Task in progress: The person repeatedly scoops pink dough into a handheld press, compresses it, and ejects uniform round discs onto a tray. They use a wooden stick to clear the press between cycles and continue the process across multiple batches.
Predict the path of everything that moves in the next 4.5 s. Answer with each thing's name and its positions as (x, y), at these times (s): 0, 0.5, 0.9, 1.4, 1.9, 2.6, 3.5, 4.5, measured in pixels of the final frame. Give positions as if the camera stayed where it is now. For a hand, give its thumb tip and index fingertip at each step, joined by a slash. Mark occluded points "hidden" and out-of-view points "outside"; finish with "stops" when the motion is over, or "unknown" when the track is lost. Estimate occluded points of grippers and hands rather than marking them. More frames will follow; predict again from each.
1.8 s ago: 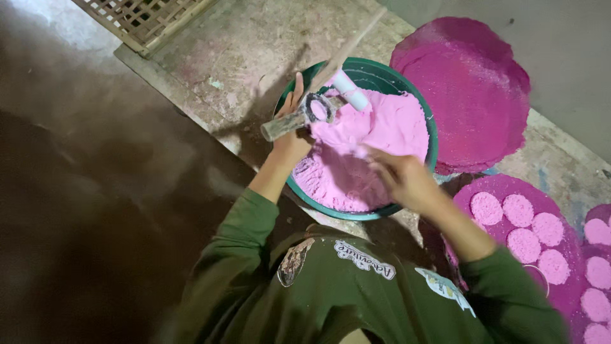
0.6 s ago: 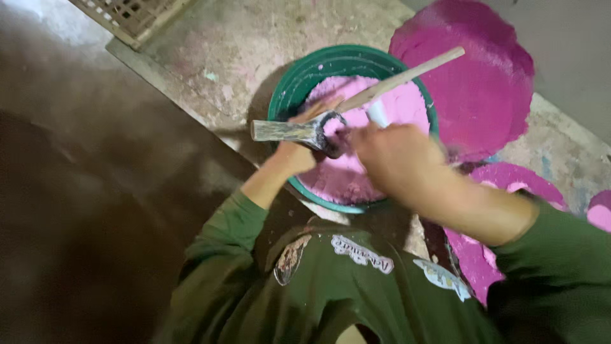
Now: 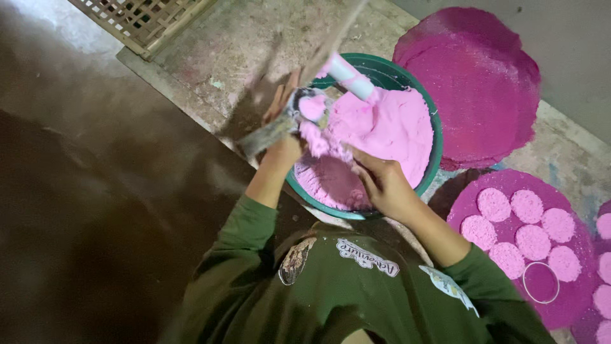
wooden press handle with brass barrel: (305, 110) (282, 100) (282, 124) (291, 106) (274, 110) (413, 209) (554, 281) (533, 315)
wooden press handle with white plunger: (334, 63) (322, 63) (329, 83) (312, 47) (286, 42) (558, 237) (610, 339) (567, 317)
wooden spatula stick: (349, 156) (385, 124) (398, 96) (340, 119) (337, 131) (310, 158) stops
left hand: (324, 107)/(297, 70) (300, 118)/(295, 103) (301, 148)/(309, 139) (319, 120)/(317, 115) (304, 124)/(299, 116) (432, 228)/(425, 210) (491, 258)/(514, 222) (531, 222)/(579, 235)
right hand: (359, 169)/(351, 149) (384, 141)/(377, 120) (402, 107)/(391, 87) (345, 128)/(340, 112) (342, 138)/(338, 141) (546, 241)/outside outside/(551, 335) outside/(524, 335)

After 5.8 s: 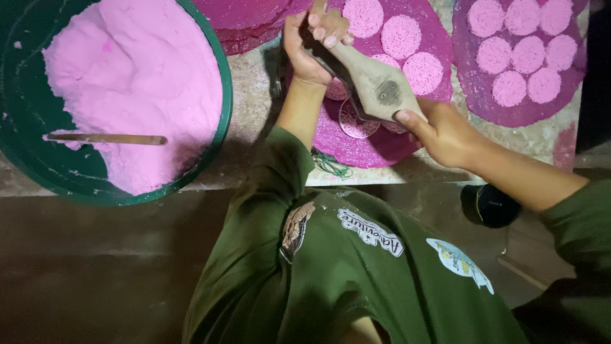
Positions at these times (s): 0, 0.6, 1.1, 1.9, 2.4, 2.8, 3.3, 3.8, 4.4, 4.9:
wooden press handle with brass barrel: (363, 100) (367, 102) (366, 90) (481, 103) (476, 110) (449, 95) (343, 113) (321, 116) (312, 105) (329, 89)
wooden press handle with white plunger: (382, 90) (388, 87) (409, 97) (525, 116) (516, 122) (490, 100) (362, 90) (328, 94) (320, 85) (337, 72)
white ring mold: (359, 118) (359, 118) (359, 118) (362, 115) (316, 118) (315, 118) stops
left hand: (303, 13)/(311, 26) (307, 17)/(319, 27) (329, 38)/(346, 23) (353, 144)/(374, 77) (325, 151)/(314, 74) (318, 144)/(310, 77) (229, 39)/(267, 44) (210, 63)/(238, 77) (202, 47)/(233, 62) (224, 34)/(250, 46)
right hand: (401, 110)/(404, 121) (407, 109)/(416, 137) (428, 133)/(412, 123) (516, 167)/(483, 128) (508, 175)/(474, 139) (485, 162)/(453, 124) (387, 110)/(398, 140) (347, 106)/(375, 128) (337, 102)/(354, 113) (351, 87)/(369, 98)

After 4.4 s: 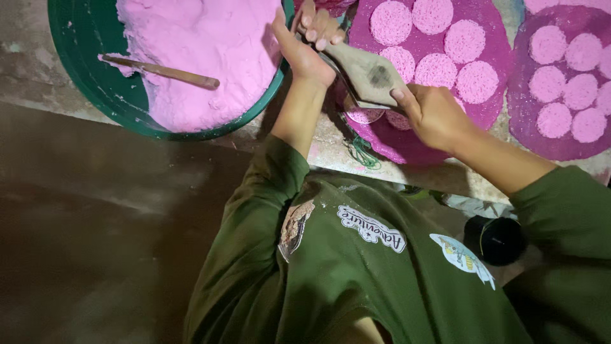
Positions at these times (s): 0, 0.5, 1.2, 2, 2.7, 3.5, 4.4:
wooden press handle with brass barrel: (361, 94) (380, 83) (403, 58) (456, 99) outside outside outside
wooden press handle with white plunger: (374, 75) (394, 67) (429, 49) (481, 100) outside outside outside
white ring mold: (363, 103) (363, 103) (363, 103) (362, 101) (292, 134) stops
round magenta mesh mat: (428, 75) (428, 75) (428, 75) (428, 75) (428, 75) (413, 85) (569, 159)
left hand: (281, 8)/(305, 30) (301, 1)/(324, 19) (337, 84)/(332, 58) (372, 129)/(359, 65) (303, 150)/(290, 105) (380, 3)/outside (587, 63)/(607, 39)
right hand: (396, 91)/(405, 108) (412, 80)/(423, 97) (450, 76)/(432, 97) (488, 137)/(448, 144) outside (489, 118)/(489, 122) outside

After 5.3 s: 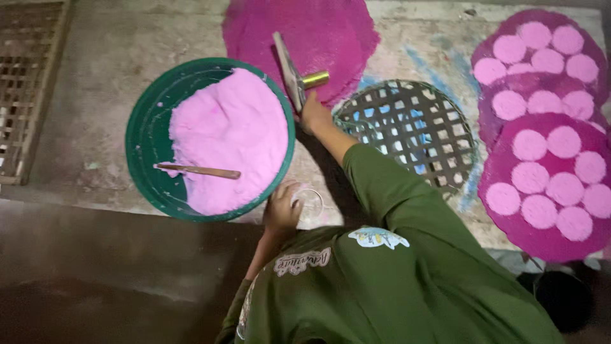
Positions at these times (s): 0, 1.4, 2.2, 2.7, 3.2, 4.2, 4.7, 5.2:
wooden press handle with brass barrel: (300, 84) (501, 180) (518, 166) (493, 147) (449, 141) (178, 198) (168, 191) (185, 169)
wooden press handle with white plunger: (288, 76) (530, 179) (543, 168) (515, 143) (473, 129) (283, 162) (236, 140) (155, 115)
white ring mold: (307, 204) (307, 204) (307, 204) (307, 202) (372, 174) (347, 170) stops
round magenta mesh mat: (301, 43) (306, 45) (393, 129) stops
left hand: (301, 202)/(297, 185) (349, 51)/(336, 53) (427, 188)/(422, 176) (304, 195)/(293, 183) (368, 163)/(356, 139) (183, 223)/(204, 215) (151, 209)/(180, 185) (191, 179)/(184, 168)
right hand: (290, 109)/(307, 90) (492, 220)/(505, 205) (499, 204)/(512, 187) (480, 185)/(470, 175) (460, 178)/(443, 178) (292, 145)/(286, 130) (216, 91)/(194, 105) (171, 162)/(135, 134)

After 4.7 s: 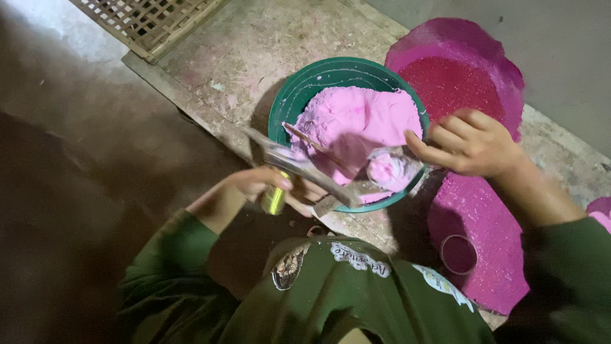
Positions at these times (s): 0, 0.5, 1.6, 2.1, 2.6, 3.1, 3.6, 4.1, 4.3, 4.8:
wooden press handle with brass barrel: (291, 170) (310, 158) (278, 144) (283, 136) (326, 147) (319, 146) (316, 141) (290, 119) (289, 115) (251, 80)
wooden press handle with white plunger: (390, 172) (340, 109) (285, 99) (296, 95) (363, 109) (355, 106) (351, 100) (314, 67) (308, 61) (274, 35)
wooden spatula stick: (315, 146) (315, 146) (317, 131) (368, 184) (372, 137) (350, 143) (345, 145) (346, 161) (361, 153) (338, 171)
left hand: (288, 183)/(315, 176) (325, 176)/(326, 163) (300, 140)/(293, 128) (308, 147)/(292, 118) (342, 154)/(334, 115) (324, 153)/(322, 109) (320, 153)/(320, 105) (306, 117)/(283, 72) (304, 114)/(276, 64) (275, 90)/(268, 92)
right hand: (426, 132)/(404, 133) (368, 171)/(376, 138) (331, 143)/(332, 141) (387, 192)/(368, 180) (390, 146)/(387, 139) (374, 151)/(366, 144) (367, 154)/(366, 146) (350, 167)/(346, 144) (361, 161)/(355, 142) (345, 184)/(332, 163)

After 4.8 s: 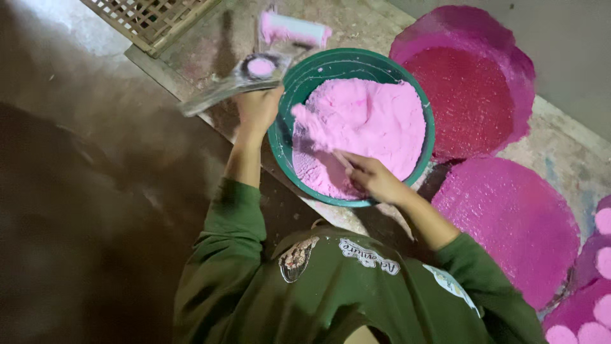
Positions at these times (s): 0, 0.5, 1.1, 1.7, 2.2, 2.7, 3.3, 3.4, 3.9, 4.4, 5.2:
wooden press handle with brass barrel: (260, 72) (405, 209) (497, 257) (605, 314) (516, 300) (479, 265) (483, 253) (478, 253) (488, 257) (480, 248) (597, 326)
wooden press handle with white plunger: (282, 27) (558, 242) (574, 305) outside (563, 300) (502, 261) (507, 252) (502, 251) (511, 253) (508, 257) outside
wooden spatula stick: (344, 161) (298, 167) stops
white ring mold: (461, 250) (461, 250) (461, 250) (460, 260) (467, 264) stops
left hand: (283, 82)/(276, 83) (411, 240)/(427, 214) (490, 289)/(511, 276) (450, 246)/(449, 239) (494, 201)/(532, 220) (454, 186)/(457, 197) (468, 178)/(468, 189) (461, 178)/(463, 188) (470, 183)/(472, 192) (472, 182)/(489, 190) (456, 204)/(467, 167)
right hand: (351, 173)/(338, 153) (580, 248)/(600, 186) outside outside/(580, 340) (571, 334)/outside (523, 292)/(508, 313) (519, 280)/(514, 279) (514, 281)/(503, 288) (525, 281)/(520, 303) (522, 293)/(503, 286) outside

